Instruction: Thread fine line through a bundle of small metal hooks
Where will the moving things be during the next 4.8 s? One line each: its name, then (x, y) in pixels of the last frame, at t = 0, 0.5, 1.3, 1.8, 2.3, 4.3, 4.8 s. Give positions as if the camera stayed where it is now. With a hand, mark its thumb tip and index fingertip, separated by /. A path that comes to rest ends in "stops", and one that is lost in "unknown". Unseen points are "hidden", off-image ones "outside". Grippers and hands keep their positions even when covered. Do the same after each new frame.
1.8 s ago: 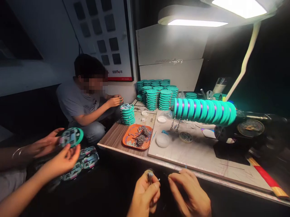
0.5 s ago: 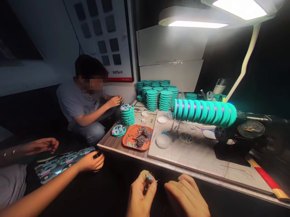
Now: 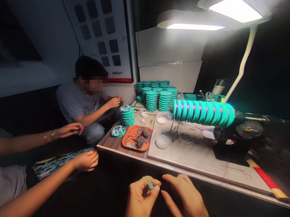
bundle of small metal hooks: (149, 186) (139, 171) (95, 155) (137, 183) (142, 185) (166, 179) (154, 180)
fine fishing line: (162, 186) (162, 196) hidden hidden hidden hidden hidden
left hand: (160, 185)/(161, 189) (146, 170)/(147, 185) (116, 157)/(112, 172) (162, 193)/(162, 204) (154, 185)/(154, 190) (182, 184)/(177, 179) unknown
right hand: (168, 188)/(164, 180) (166, 191)/(173, 212) (168, 198)/(174, 214) (168, 192)/(163, 195) (184, 165)/(175, 161) (192, 178)/(186, 180) unknown

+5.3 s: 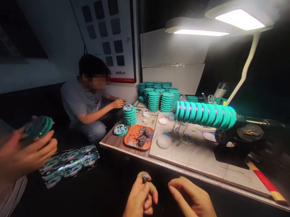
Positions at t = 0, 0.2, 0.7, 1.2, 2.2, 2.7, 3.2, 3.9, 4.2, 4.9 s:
bundle of small metal hooks: (145, 178) (148, 179) (145, 178) (141, 177) (165, 104) (207, 84) (153, 172) (151, 176) (151, 177) (155, 186)
left hand: (150, 179)/(150, 181) (156, 180)/(154, 183) (155, 178)/(152, 185) (150, 176)/(148, 183) (176, 107)/(173, 110) (212, 96)/(213, 97) (163, 175)/(159, 182) (162, 178)/(159, 185) (162, 178)/(159, 185) (162, 184)/(162, 186)

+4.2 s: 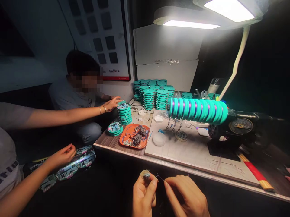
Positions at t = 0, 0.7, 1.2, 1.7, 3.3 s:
bundle of small metal hooks: (146, 177) (151, 186) (139, 175) (138, 171) (146, 178)
fine fishing line: (163, 180) (160, 180) (157, 185) (160, 190) (155, 183)
left hand: (157, 177)/(155, 184) (158, 183)/(158, 185) (148, 172)/(153, 184) (144, 167)/(144, 176) (151, 177)/(153, 184)
right hand: (168, 185)/(166, 189) (166, 188)/(164, 177) (162, 186)/(160, 190) (164, 189)/(163, 191) (159, 186)/(157, 184)

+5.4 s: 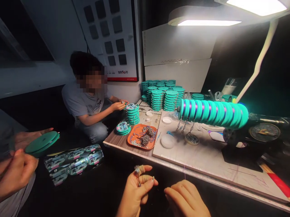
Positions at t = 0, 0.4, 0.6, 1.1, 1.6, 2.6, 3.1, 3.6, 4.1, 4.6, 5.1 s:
bundle of small metal hooks: (137, 171) (137, 175) (136, 176) (135, 176) (137, 185) (140, 182) (143, 180) (146, 179) (149, 178) (150, 177) (148, 178)
fine fishing line: (164, 192) (162, 192) (162, 192) (161, 192) (161, 187) (177, 166) (185, 155) (174, 173) (162, 192) stops
left hand: (156, 177)/(151, 169) (156, 179)/(149, 169) (156, 180)/(148, 170) (156, 181)/(147, 170) (157, 184)/(147, 172) (156, 190)/(151, 196) unknown

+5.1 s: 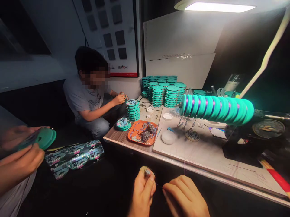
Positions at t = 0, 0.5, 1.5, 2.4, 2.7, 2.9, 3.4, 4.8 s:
bundle of small metal hooks: (148, 173) (148, 173) (146, 173) (147, 170) (147, 170) (147, 171) (150, 181) (148, 170)
fine fishing line: (162, 187) (162, 187) (159, 187) (161, 184) (160, 186) (160, 185) (162, 179) (161, 185)
left hand: (154, 172)/(153, 181) (155, 174)/(152, 181) (153, 173)/(156, 184) (154, 170)/(152, 178) (154, 170)/(152, 177) (154, 174)/(152, 176) (159, 178)/(159, 183) (154, 170)/(154, 176)
right hand: (167, 187)/(163, 191) (166, 188)/(163, 192) (165, 185)/(163, 189) (165, 184)/(163, 188) (165, 184)/(163, 191) (166, 183)/(163, 189) (168, 183)/(162, 175) (165, 183)/(163, 189)

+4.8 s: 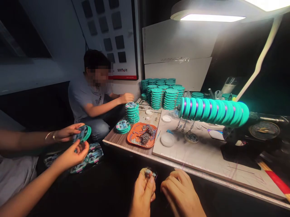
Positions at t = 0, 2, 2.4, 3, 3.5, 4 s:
bundle of small metal hooks: (148, 173) (151, 176) (152, 177) (151, 178) (140, 171) (131, 167)
fine fishing line: (161, 189) (162, 188) (165, 179) (164, 179) (159, 191) (159, 190)
left hand: (153, 174)/(154, 179) (153, 180)/(152, 179) (152, 181)/(148, 172) (157, 177)/(155, 182) (148, 171)/(151, 187) (139, 165)/(142, 179)
right hand: (165, 186)/(164, 193) (166, 187)/(163, 194) (169, 181)/(168, 189) (169, 183)/(169, 192) (164, 187)/(167, 201) (166, 187)/(168, 199)

